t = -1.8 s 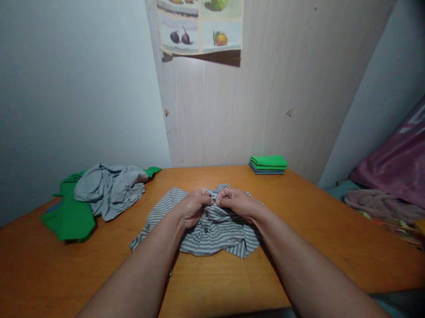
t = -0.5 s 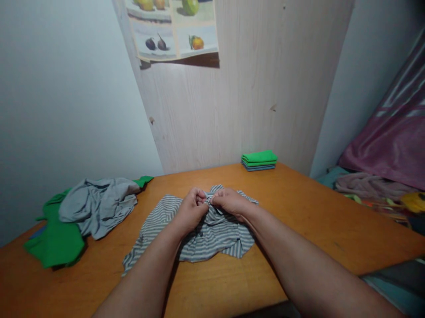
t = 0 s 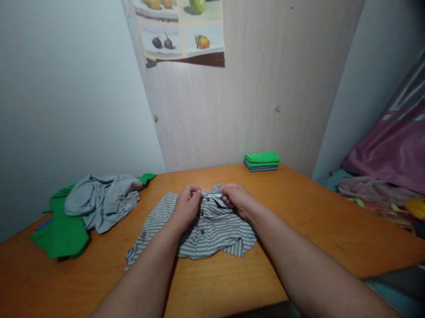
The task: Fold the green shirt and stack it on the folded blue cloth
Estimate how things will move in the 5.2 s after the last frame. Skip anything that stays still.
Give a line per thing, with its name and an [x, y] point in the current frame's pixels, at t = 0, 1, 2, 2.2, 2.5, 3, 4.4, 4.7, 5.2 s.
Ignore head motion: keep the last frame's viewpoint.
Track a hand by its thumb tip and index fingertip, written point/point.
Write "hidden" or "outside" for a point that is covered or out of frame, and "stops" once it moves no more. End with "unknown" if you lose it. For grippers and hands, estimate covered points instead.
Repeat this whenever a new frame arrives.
grey striped polo shirt: [206, 230] [205, 227] [203, 224] [204, 225] [203, 226] [199, 222] [203, 222] [203, 221] [202, 229]
left hand: [201, 194]/[201, 193] [197, 201]/[193, 200] [185, 193]/[186, 196] [183, 193]/[181, 188] [193, 194]/[197, 191] [194, 195]/[199, 191] [199, 199]/[201, 200] [205, 216]/[206, 205] [206, 220]/[205, 202]
right hand: [221, 193]/[223, 196] [228, 200]/[230, 203] [229, 186]/[230, 186] unknown

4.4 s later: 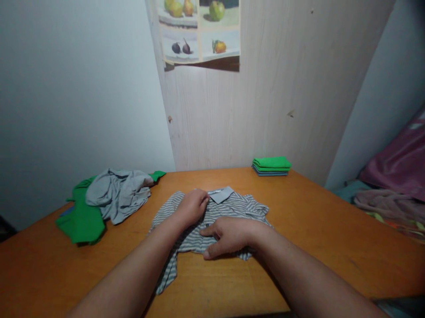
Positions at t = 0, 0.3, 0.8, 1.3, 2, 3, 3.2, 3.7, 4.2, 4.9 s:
left hand: [207, 199]/[209, 201] [213, 217]/[213, 206] [213, 221]/[212, 202] [214, 228]/[212, 201] [186, 194]/[185, 197] [165, 196]/[166, 196] [163, 195]/[163, 192] [192, 206]/[192, 205] [193, 204]/[192, 204] [199, 208]/[203, 190]
right hand: [207, 263]/[200, 234] [207, 264]/[201, 234] [221, 205]/[222, 208] [238, 202]/[239, 206] [239, 198]/[241, 201] [246, 199]/[245, 202] [245, 198]/[246, 201] [243, 197]/[243, 200] [231, 193]/[236, 200] [220, 210]/[213, 206]

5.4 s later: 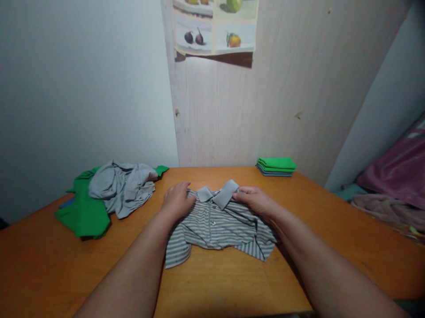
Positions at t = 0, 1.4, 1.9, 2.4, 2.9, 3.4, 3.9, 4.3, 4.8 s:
grey striped polo shirt: [216, 223] [203, 221] [217, 168] hidden [211, 197] [201, 197] [199, 190] [205, 211] [211, 208]
left hand: [193, 196]/[191, 185] [140, 211]/[143, 211] [146, 111]/[164, 121] unknown
right hand: [232, 196]/[230, 198] [250, 222]/[248, 216] [316, 103]/[304, 101] unknown

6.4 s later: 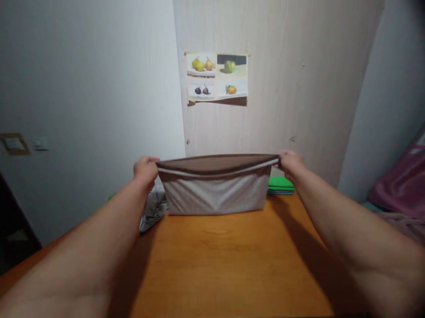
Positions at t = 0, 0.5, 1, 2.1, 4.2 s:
grey striped polo shirt: [216, 185] [223, 193] [222, 229] [222, 185] [221, 237]
left hand: [157, 152]/[158, 153] [147, 190]/[151, 182] [143, 261]/[150, 254] [140, 184]/[146, 177] [150, 267]/[148, 272]

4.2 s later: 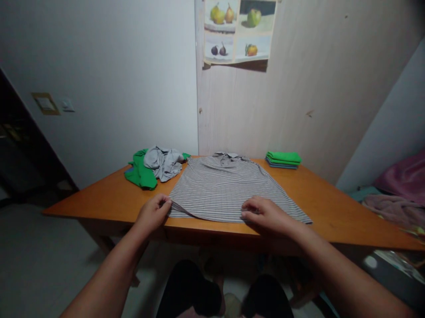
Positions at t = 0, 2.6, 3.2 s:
grey striped polo shirt: [226, 188] [218, 196] [221, 180]
right hand: [245, 215]/[245, 213] [233, 164]/[232, 166] [191, 198]/[192, 188]

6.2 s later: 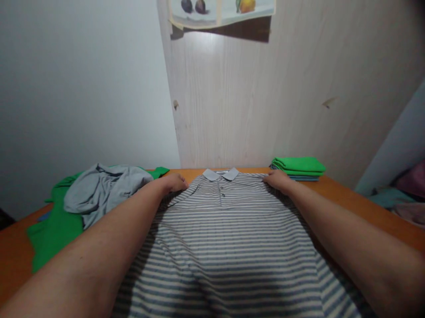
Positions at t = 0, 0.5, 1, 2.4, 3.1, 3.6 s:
grey striped polo shirt: [224, 238] [227, 241] [226, 240] [224, 240] [225, 229] [231, 244]
right hand: [265, 181]/[266, 182] [266, 182]/[268, 185] [266, 181]/[268, 184] [264, 179]/[266, 184] [260, 166]/[259, 161] [277, 191]/[276, 192]

